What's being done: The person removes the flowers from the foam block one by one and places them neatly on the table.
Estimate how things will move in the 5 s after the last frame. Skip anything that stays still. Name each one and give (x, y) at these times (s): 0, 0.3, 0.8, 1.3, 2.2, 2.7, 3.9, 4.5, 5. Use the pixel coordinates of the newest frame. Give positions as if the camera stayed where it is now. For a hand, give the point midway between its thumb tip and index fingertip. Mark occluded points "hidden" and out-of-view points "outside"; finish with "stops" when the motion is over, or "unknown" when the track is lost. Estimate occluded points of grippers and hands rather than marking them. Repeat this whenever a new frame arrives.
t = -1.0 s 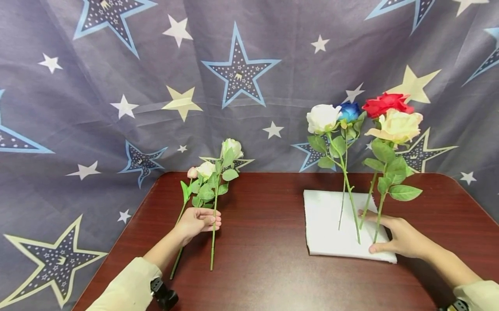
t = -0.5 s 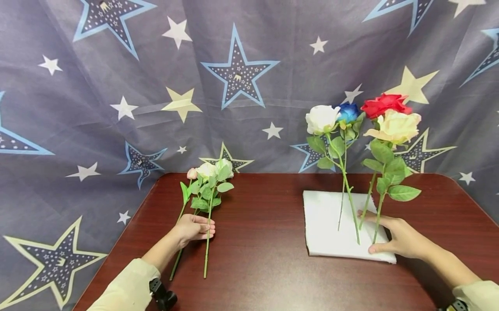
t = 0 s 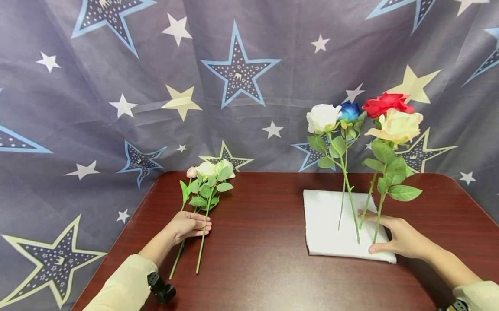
pale green rose: (211, 197) (208, 198) (207, 200) (200, 204) stops
left hand: (205, 221) (201, 222) (197, 217) (216, 194) (292, 188) (322, 189) (348, 196) (345, 198) (347, 201)

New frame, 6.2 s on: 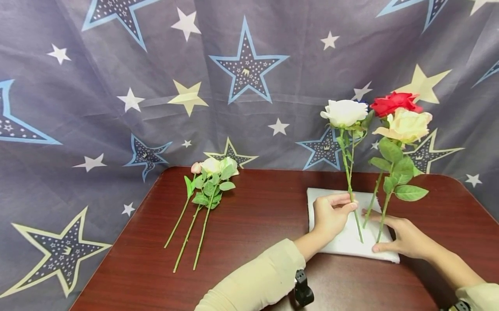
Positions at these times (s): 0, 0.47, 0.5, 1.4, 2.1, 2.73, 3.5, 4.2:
white rose: (346, 167) (343, 167) (343, 167) (317, 155) (293, 172) (275, 189) (246, 206) (232, 210)
left hand: (350, 199) (349, 197) (349, 197) (321, 183) (295, 192) (275, 206) (244, 217) (229, 221)

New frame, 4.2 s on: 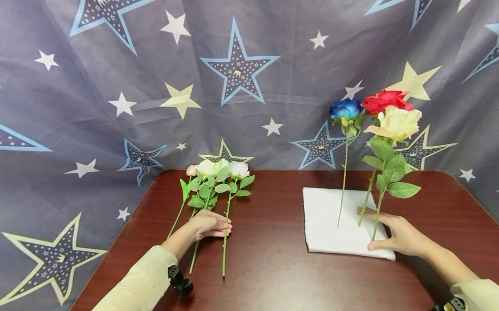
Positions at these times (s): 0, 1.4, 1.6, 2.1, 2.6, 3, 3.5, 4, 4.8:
left hand: (225, 223) (245, 201) (266, 197) (306, 182) (328, 184) (341, 183) (345, 182) (342, 182) (337, 180)

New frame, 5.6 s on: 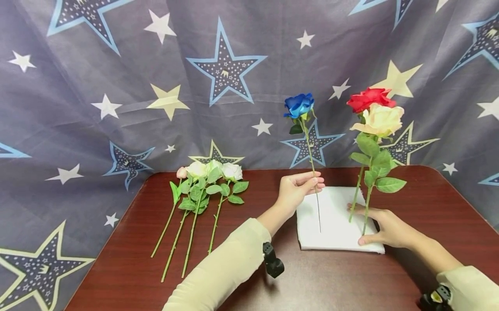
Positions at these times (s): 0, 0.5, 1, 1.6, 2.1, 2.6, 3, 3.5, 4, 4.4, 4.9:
blue rose: (310, 155) (302, 170) (288, 181) (275, 187) (265, 194) (252, 207) (242, 213) (239, 211) stops
left hand: (315, 176) (302, 190) (288, 197) (275, 202) (263, 206) (250, 214) (241, 216) (236, 212) (235, 206) (265, 195) (320, 188)

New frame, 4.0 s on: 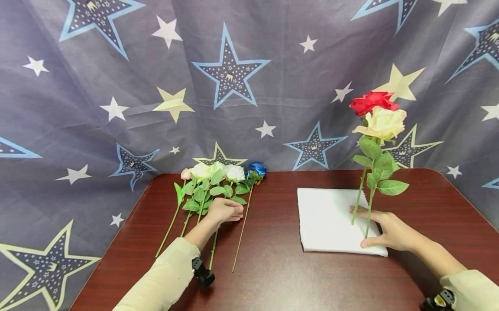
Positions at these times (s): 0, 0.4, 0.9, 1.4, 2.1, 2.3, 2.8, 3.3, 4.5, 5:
peach-yellow rose: (374, 168) (374, 168) (374, 168) (374, 168) (376, 169) (367, 166) (351, 163) (329, 164) (275, 198) (266, 208)
left hand: (238, 207) (268, 196) (323, 190) (355, 196) (366, 203) (363, 198) (350, 191) (328, 189) (272, 213) (263, 221)

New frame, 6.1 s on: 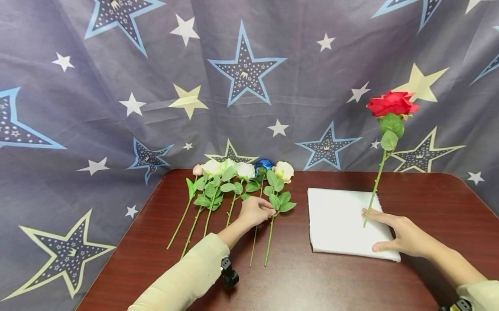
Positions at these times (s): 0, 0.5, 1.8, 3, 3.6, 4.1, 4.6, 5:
red rose: (384, 157) (384, 157) (384, 156) (370, 147) (321, 153) (307, 167) (306, 182) (307, 201)
white foam block: (350, 223) (350, 223) (350, 223) (350, 223) (350, 223) (358, 224) (367, 226) (372, 226)
left hand: (270, 209) (304, 197) (374, 183) (361, 176) (318, 177) (303, 187) (302, 200) (303, 215)
right hand: (361, 230) (361, 231) (361, 231) (361, 230) (360, 230) (369, 232) (378, 233) (385, 233)

